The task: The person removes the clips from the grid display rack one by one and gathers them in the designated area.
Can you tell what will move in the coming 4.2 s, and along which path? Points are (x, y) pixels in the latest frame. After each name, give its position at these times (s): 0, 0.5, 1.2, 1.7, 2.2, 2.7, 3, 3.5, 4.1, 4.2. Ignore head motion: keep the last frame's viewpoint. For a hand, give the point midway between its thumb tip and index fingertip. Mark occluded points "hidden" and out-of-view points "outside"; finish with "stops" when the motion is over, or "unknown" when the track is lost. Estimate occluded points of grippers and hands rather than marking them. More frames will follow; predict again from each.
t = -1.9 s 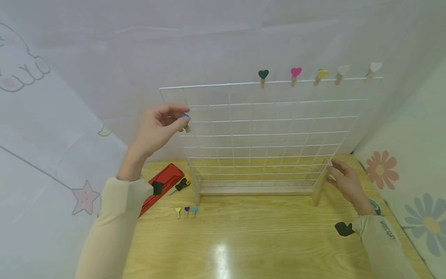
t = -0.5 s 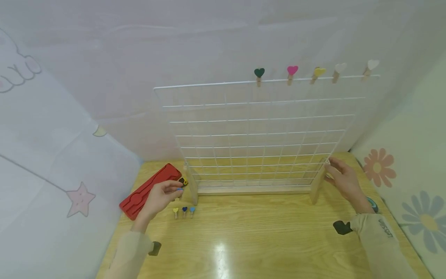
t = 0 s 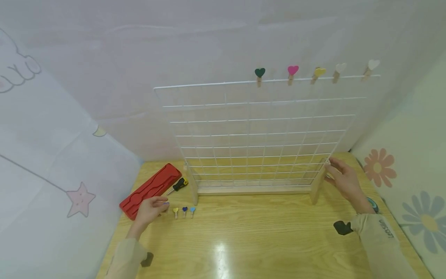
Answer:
left hand: (162, 202) (158, 210) (164, 209) (164, 210) (164, 209) (162, 196) (171, 188) (189, 170) (216, 137) (220, 131)

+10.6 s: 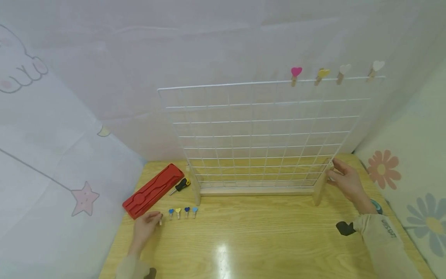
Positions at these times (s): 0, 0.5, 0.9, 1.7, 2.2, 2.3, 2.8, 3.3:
left hand: (155, 213) (157, 211) (158, 212) (156, 211) (164, 187) (168, 181) (194, 151) (222, 127)

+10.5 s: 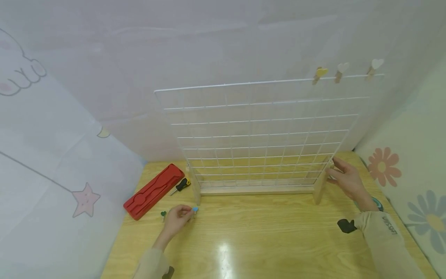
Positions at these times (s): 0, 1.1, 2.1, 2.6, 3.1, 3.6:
left hand: (187, 211) (187, 221) (182, 213) (193, 190) (217, 168) (246, 138)

